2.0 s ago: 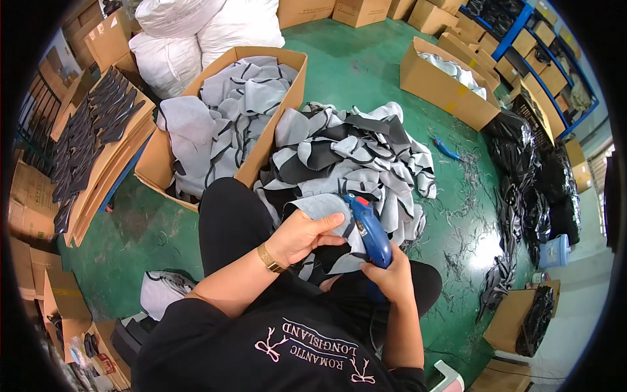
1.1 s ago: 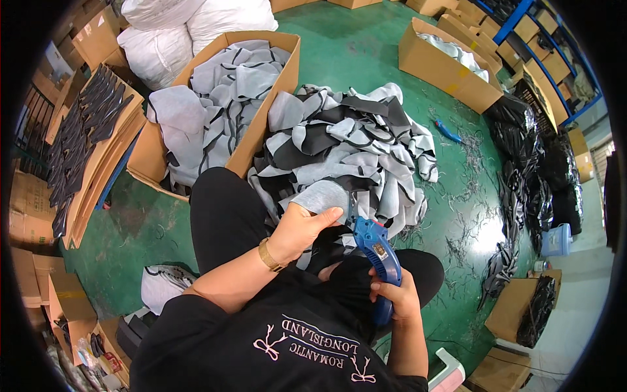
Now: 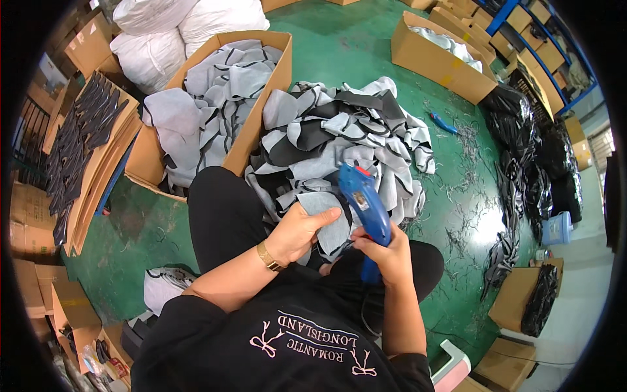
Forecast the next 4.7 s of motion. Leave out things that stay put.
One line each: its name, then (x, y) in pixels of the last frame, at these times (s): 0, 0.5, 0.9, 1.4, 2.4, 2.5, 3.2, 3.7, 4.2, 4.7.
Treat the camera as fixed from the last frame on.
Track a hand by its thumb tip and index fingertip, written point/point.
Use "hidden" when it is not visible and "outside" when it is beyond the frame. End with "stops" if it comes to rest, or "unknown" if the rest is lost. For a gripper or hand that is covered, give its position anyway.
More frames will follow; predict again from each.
blue electric scissors: (368, 208) (382, 260) (382, 255) (364, 205) (379, 267) (378, 265) (397, 216) (389, 222) (380, 259) (382, 256)
gray fabric piece with black trim: (328, 218) (326, 201) (328, 207) (334, 216) (338, 214) (339, 213) (347, 216) (340, 220) (334, 197) (335, 209)
left hand: (337, 212)/(342, 204) (332, 201)/(337, 190) (336, 218)/(340, 205) (345, 226)/(350, 212) (342, 219)/(349, 208) (343, 220)/(349, 209) (352, 238)/(360, 224) (336, 209)/(342, 206) (333, 208)/(337, 205) (336, 220)/(341, 211)
right hand: (358, 244)/(365, 226) (379, 290)/(378, 275) (377, 285)/(377, 270) (354, 238)/(365, 223) (379, 299)/(372, 289) (379, 298)/(371, 287) (383, 247)/(385, 235) (379, 255)/(381, 242) (375, 289)/(376, 275) (378, 286)/(378, 271)

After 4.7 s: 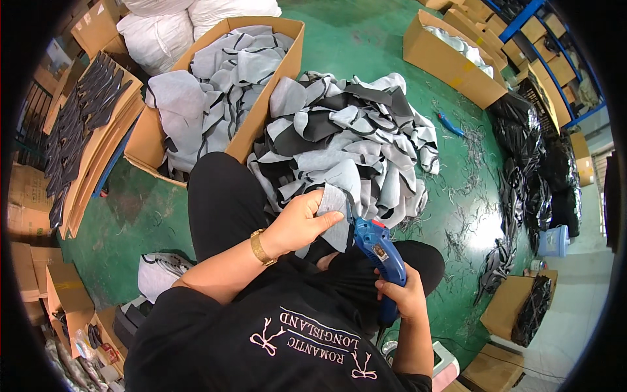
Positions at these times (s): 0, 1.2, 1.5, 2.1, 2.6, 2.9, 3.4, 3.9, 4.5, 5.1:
blue electric scissors: (384, 255) (392, 223) (427, 198) (428, 198) (421, 192) (417, 185) (391, 187) (402, 200) (357, 207) (382, 219)
gray fabric piece with black trim: (337, 203) (331, 219) (244, 130) (194, 149) stops
gray fabric piece with black trim: (308, 125) (308, 125) (308, 125) (308, 125) (313, 107) (352, 139) (325, 242) (338, 229) (315, 200) (312, 188)
left hand: (340, 216)/(346, 206) (326, 234)/(340, 209) (216, 125)/(213, 116) (320, 155)/(311, 156) (311, 123)/(307, 120) (327, 158)/(337, 148) (314, 159)/(336, 168) (284, 203)/(318, 214) (310, 190)/(333, 196) (325, 197)/(329, 190)
right hand: (378, 285)/(379, 269) (388, 259)/(381, 245) (420, 222)/(412, 211) (425, 219)/(415, 210) (417, 211)/(409, 204) (415, 210)/(406, 194) (381, 230)/(379, 201) (391, 225)/(391, 210) (342, 239)/(352, 218) (372, 253)/(377, 237)

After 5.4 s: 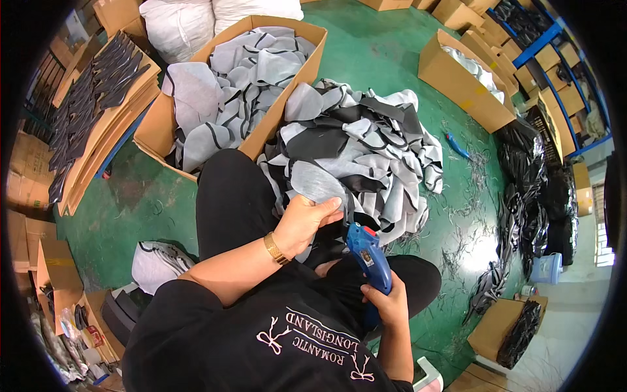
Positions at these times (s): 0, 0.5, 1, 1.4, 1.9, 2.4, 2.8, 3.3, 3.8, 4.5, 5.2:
blue electric scissors: (372, 261) (374, 257) (375, 258) (393, 242) (369, 216) (379, 264) (378, 263) (381, 263) (390, 235) (399, 232) (387, 249)
gray fabric piece with black trim: (318, 186) (319, 187) (319, 188) (334, 205) (331, 209) (325, 194) (328, 198) (331, 208) (336, 221) (340, 219) (349, 227)
left hand: (337, 200)/(339, 193) (338, 207)/(342, 203) (334, 213)/(338, 208) (337, 232)/(345, 220) (346, 222)/(349, 216) (336, 201)/(337, 192) (340, 209)/(342, 198) (340, 225)/(345, 208) (341, 241)/(348, 224) (356, 200)/(363, 189) (364, 218)/(372, 202)
right hand: (363, 287)/(369, 273) (364, 287)/(368, 272) (365, 289)/(367, 274) (377, 274)/(379, 258) (356, 248)/(366, 232) (370, 291)/(372, 276) (372, 294)/(371, 280) (373, 293)/(373, 280) (378, 267)/(377, 254) (393, 268)/(383, 255) (384, 283)/(376, 273)

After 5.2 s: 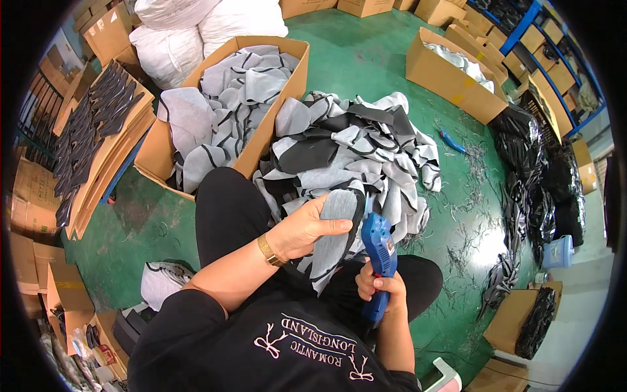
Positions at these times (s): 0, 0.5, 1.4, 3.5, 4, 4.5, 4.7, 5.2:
blue electric scissors: (380, 250) (380, 267) (386, 240) (382, 262) (394, 240) (389, 259) (389, 257) (385, 220)
gray fabric piece with black trim: (336, 230) (329, 227) (339, 231) (331, 217) (340, 230) (330, 221) (325, 242) (348, 240)
left hand: (349, 220)/(358, 204) (344, 205)/(349, 196) (355, 229)/(360, 215) (328, 241)/(318, 233) (335, 249)/(344, 225) (331, 250)/(349, 214) (339, 252)/(353, 218) (356, 257)/(362, 233)
right hand: (379, 283)/(371, 274) (382, 297)/(375, 288) (385, 275)/(376, 266) (382, 293)/(382, 277) (383, 273)/(386, 257) (392, 285)/(402, 273) (384, 284)/(392, 271) (369, 253)/(379, 241)

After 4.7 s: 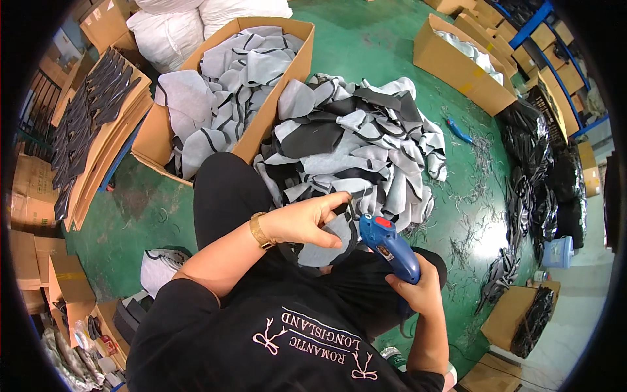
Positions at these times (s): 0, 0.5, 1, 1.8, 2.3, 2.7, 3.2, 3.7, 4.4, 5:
blue electric scissors: (394, 250) (391, 211) (391, 234) (387, 260) (388, 263) (387, 266) (380, 269) (392, 215) (384, 253) (389, 253)
gray fabric piece with black trim: (328, 233) (352, 231) (338, 221) (336, 202) (337, 202) (338, 199) (346, 214) (353, 205) (335, 184) (337, 192)
left hand: (343, 245)/(358, 208) (360, 250)/(367, 224) (341, 190)/(342, 199) (344, 194)/(348, 202) (345, 197)/(349, 205) (349, 199)/(353, 211) (347, 201)/(346, 210) (361, 219)/(370, 213) (348, 192)/(352, 188) (352, 209)/(356, 195)
right hand: (388, 278)/(397, 264) (373, 246)/(384, 233) (384, 265)/(395, 251) (394, 286)/(404, 270) (397, 290)/(407, 273) (397, 292)/(408, 274) (391, 292)/(400, 273) (370, 249)/(388, 233) (372, 285)/(375, 271) (378, 284)/(379, 271)

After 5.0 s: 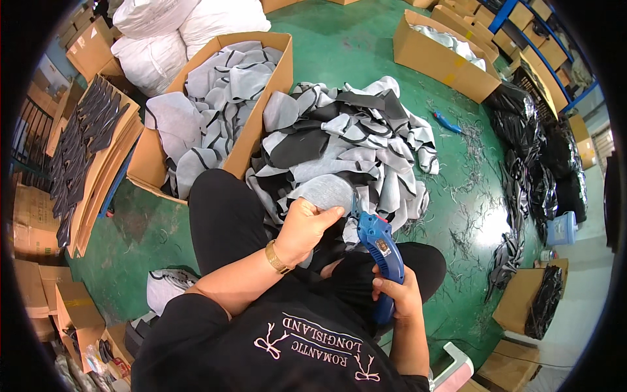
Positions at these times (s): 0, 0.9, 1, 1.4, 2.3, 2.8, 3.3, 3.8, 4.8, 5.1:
blue electric scissors: (383, 251) (389, 235) (392, 214) (361, 201) (377, 259) (367, 206) (373, 259) (376, 257) (376, 252) (407, 203)
gray fabric piece with black trim: (324, 196) (330, 207) (330, 210) (332, 218) (341, 211) (340, 245) (323, 221) (324, 226) (322, 240) (320, 222)
left hand: (340, 211)/(344, 197) (331, 228)/(341, 220) (333, 231)/(343, 221) (344, 221)/(350, 210) (339, 232)/(349, 210) (347, 235)/(354, 228) (329, 212)/(333, 206) (329, 217)/(332, 211) (324, 240)/(332, 231) (305, 212)/(312, 200)
right hand: (375, 283)/(376, 270) (380, 269)/(382, 254) (380, 252)/(384, 238) (351, 241)/(363, 223) (379, 292)/(370, 281) (356, 244)/(366, 231) (369, 291)/(371, 278) (372, 290)/(371, 277) (374, 283)/(374, 268) (401, 240)/(393, 227)

